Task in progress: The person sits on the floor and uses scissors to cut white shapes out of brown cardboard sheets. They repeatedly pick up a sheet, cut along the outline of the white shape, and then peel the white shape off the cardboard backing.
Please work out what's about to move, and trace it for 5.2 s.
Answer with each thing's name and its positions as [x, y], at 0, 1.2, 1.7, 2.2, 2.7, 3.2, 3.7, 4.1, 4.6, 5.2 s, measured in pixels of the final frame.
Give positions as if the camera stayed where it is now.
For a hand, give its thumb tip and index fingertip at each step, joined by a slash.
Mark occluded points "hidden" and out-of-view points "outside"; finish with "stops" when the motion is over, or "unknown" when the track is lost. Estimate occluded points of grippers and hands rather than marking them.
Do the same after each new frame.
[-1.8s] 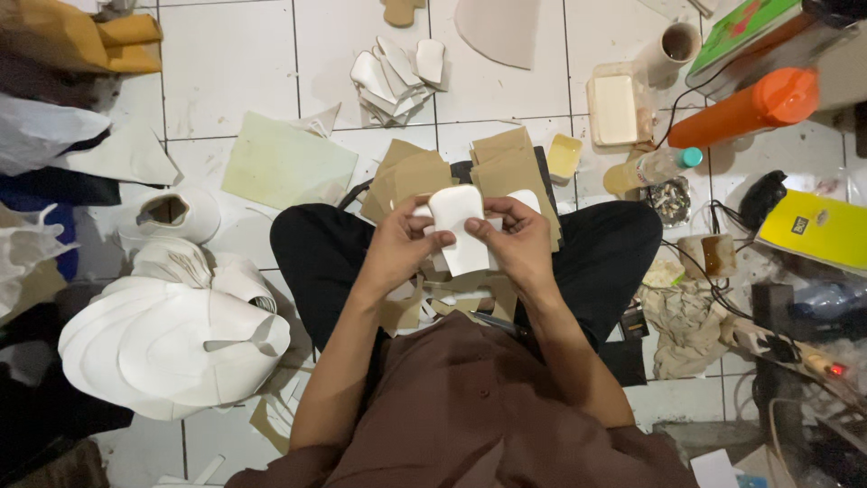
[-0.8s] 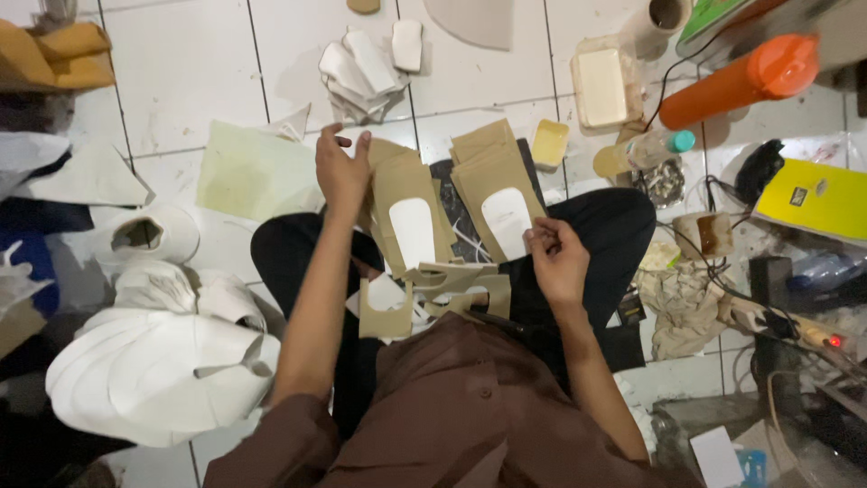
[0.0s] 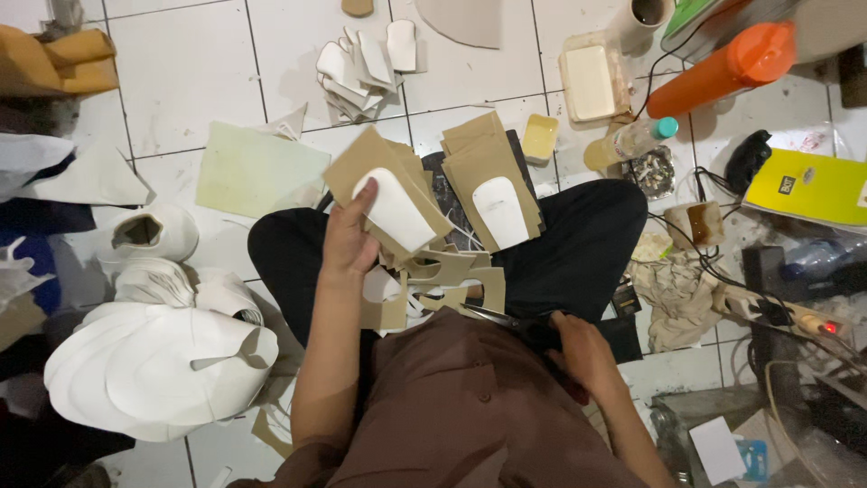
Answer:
black scissors: [522, 323] [518, 194] [487, 222] [469, 278] [475, 272] [475, 283] [477, 296] [475, 300] [475, 305] [463, 275]
white shoe tongue piece with brown backing: [390, 203] [412, 250] [375, 227] [404, 240] [415, 243] [411, 261] [390, 281] [395, 286] [386, 295] [378, 211]
left hand: [373, 179]/[370, 168] [437, 262]/[418, 220] [409, 229]/[387, 203] [430, 234]/[404, 200] [441, 241]/[417, 202] [437, 237]/[424, 240] [429, 252]/[417, 253] [431, 265]/[421, 263] [435, 282]/[413, 281] [415, 211]/[373, 186]
right hand: [551, 352]/[553, 324] [467, 235]/[486, 229] [463, 269]/[461, 252] [466, 311]/[442, 287] [481, 324]/[438, 303] [488, 338]/[463, 319] [494, 359]/[472, 337] [498, 366]/[466, 334] [502, 368]/[490, 346] [470, 334]/[455, 323]

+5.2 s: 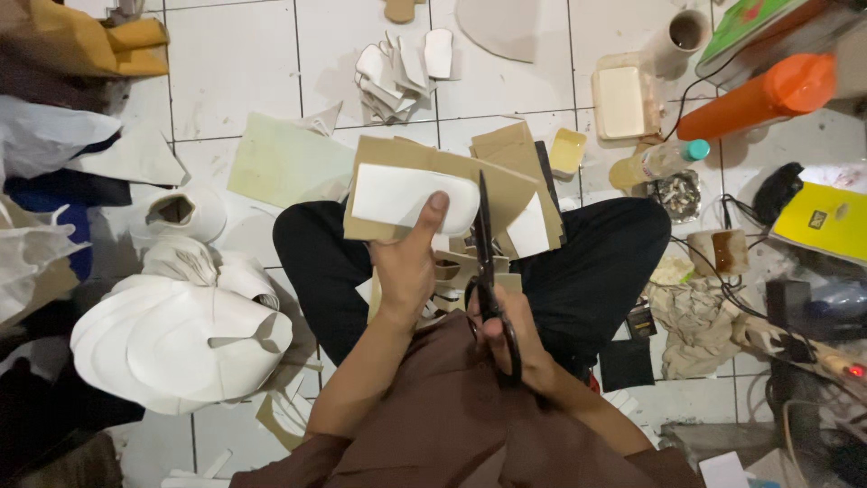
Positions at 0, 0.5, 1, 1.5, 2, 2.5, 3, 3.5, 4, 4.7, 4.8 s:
black scissors: [486, 271] [494, 271] [494, 295] [495, 297] [517, 317] [580, 329] stops
white shoe tongue piece with brown backing: [413, 197] [417, 212] [396, 204] [402, 212] [384, 200] [444, 246] [453, 283] [450, 243] stops
left hand: [445, 203]/[406, 178] [465, 217]/[422, 177] [439, 221]/[416, 165] [438, 226]/[423, 172] [405, 214]/[402, 170] [477, 263]/[477, 223] [448, 292]/[453, 285] [460, 276]/[452, 240] [415, 226]/[452, 214] [450, 247]/[450, 257] [449, 250]/[445, 265]
right hand: [489, 328]/[472, 319] [504, 317]/[461, 312] [520, 370]/[505, 342] [524, 359]/[526, 348] [508, 356]/[519, 338] [477, 290]/[505, 232] [469, 303]/[461, 280] [462, 257]/[462, 260] [469, 225]/[484, 237] [472, 200]/[471, 222] [468, 198]/[471, 220]

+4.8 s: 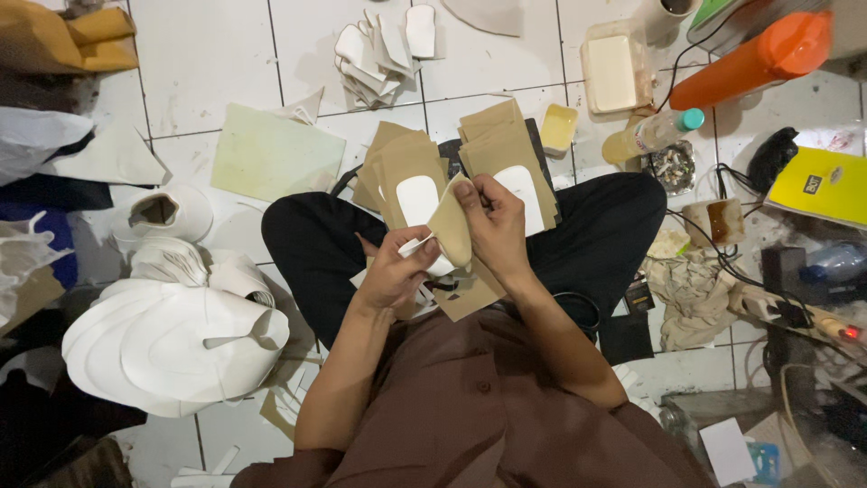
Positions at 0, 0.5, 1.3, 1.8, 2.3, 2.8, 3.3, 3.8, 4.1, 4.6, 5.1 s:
white shoe tongue piece with brown backing: [444, 233] [451, 238] [438, 220] [433, 219] [437, 217] [434, 222] [448, 223] [440, 231] [442, 230] [438, 224] [443, 231]
left hand: [442, 237]/[439, 253] [450, 235]/[452, 244] [456, 214]/[444, 208] [449, 204]/[449, 211] [475, 220]/[454, 222] [453, 221]/[436, 230] [445, 213]/[458, 217] [467, 235]/[456, 230] [461, 229]/[457, 230] [455, 215]/[440, 212] [443, 214]/[449, 200]
right hand: [459, 183]/[463, 206] [442, 188]/[452, 203] [476, 213]/[483, 207] [487, 216]/[479, 200] [463, 215]/[464, 208] [467, 206]/[466, 205] [476, 214]/[456, 195] [463, 221]/[466, 213] [471, 212]/[468, 210] [463, 217]/[474, 201] [475, 203]/[470, 203]

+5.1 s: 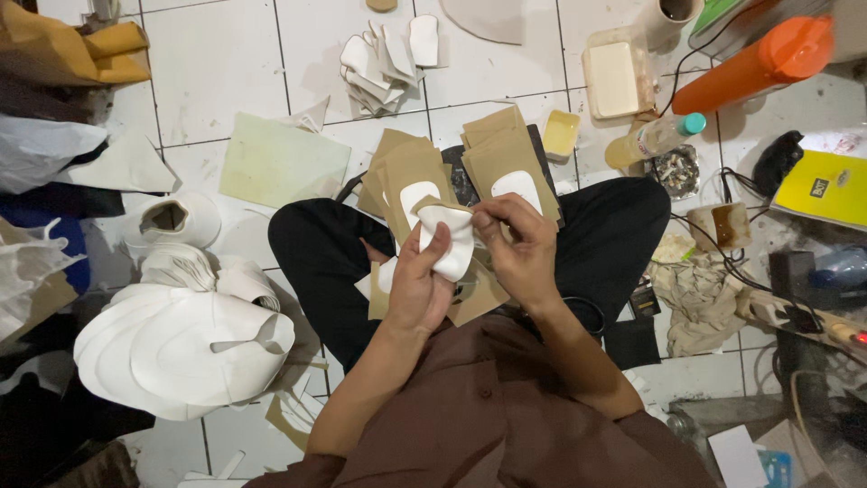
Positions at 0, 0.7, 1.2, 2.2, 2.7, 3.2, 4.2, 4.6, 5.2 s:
white shoe tongue piece with brown backing: [446, 237] [449, 235] [467, 223] [461, 253] [462, 247] [459, 244] [446, 235] [451, 220] [441, 227]
left hand: [446, 220]/[452, 207] [445, 225]/[453, 210] [455, 230]/[455, 232] [435, 219]/[440, 219] [475, 220]/[457, 188] [453, 226]/[449, 218] [448, 215]/[444, 226] [457, 227]/[448, 218] [435, 221]/[432, 224]
right hand: [477, 209]/[472, 210] [477, 225]/[485, 196] [487, 214]/[497, 206] [456, 232]/[478, 190] [464, 233]/[483, 202] [478, 216]/[484, 216] [455, 234]/[473, 189] [456, 206]/[466, 172] [450, 218]/[460, 188]

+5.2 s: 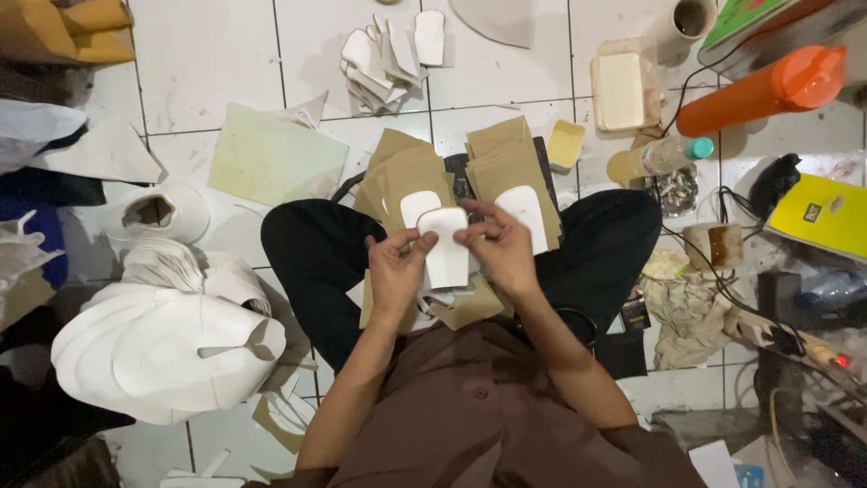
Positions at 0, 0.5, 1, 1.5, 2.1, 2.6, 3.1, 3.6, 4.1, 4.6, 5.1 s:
black scissors: [574, 324] [574, 324] [574, 324] [574, 324] [574, 324] [574, 324] [542, 342] [566, 316] [490, 342] [495, 343] [510, 337]
white shoe tongue piece with brown backing: [444, 247] [446, 253] [375, 64] [363, 63] stops
brown sheet with smudged white shape: [516, 206] [516, 206] [516, 206] [516, 206] [529, 224] [506, 285] [447, 221] [411, 162] [420, 235] [444, 261] [451, 260]
left hand: [436, 234]/[432, 236] [445, 269]/[430, 256] [387, 96]/[371, 83] [431, 215]/[391, 183] [501, 235]/[462, 197] [481, 263]/[465, 212] [410, 208]/[402, 193] [382, 180]/[378, 169] [429, 221]/[406, 189] [450, 237]/[437, 219] [449, 256]/[426, 219]
right hand: [452, 234]/[464, 202] [453, 274]/[463, 253] [521, 244]/[519, 234] [538, 235]/[552, 224] [513, 238]/[549, 220] [508, 271]/[523, 261] [564, 360]/[568, 334] [536, 319]/[539, 301] [481, 354]/[484, 319] [491, 367]/[490, 323] [510, 376]/[495, 335]

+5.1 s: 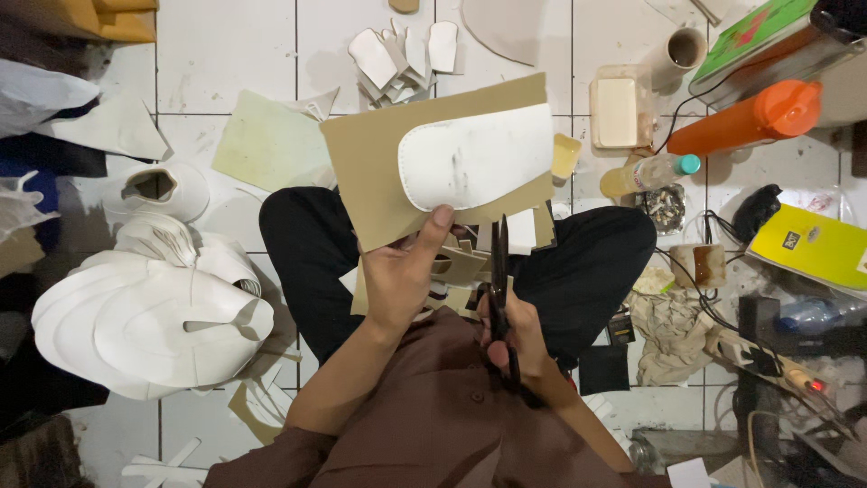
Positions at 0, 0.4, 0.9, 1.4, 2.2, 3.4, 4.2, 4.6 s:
black scissors: [500, 291] [497, 295] [497, 295] [497, 295] [564, 270] [625, 239] [491, 272] [474, 288]
brown sheet with smudged white shape: [455, 160] [466, 167] [469, 172] [468, 168] [432, 271] [459, 241] [391, 137] [398, 151]
left hand: [446, 221]/[426, 186] [456, 223]/[428, 181] [450, 223]/[427, 178] [454, 220]/[426, 174] [409, 257]/[423, 236] [403, 267]/[434, 219] [398, 180]/[378, 146] [410, 192]/[394, 162]
right hand: [495, 354]/[483, 320] [491, 363]/[484, 318] [490, 360]/[486, 315] [491, 362]/[487, 318] [503, 334]/[522, 287] [493, 253]/[532, 238] [483, 335]/[481, 299] [475, 352]/[465, 310]

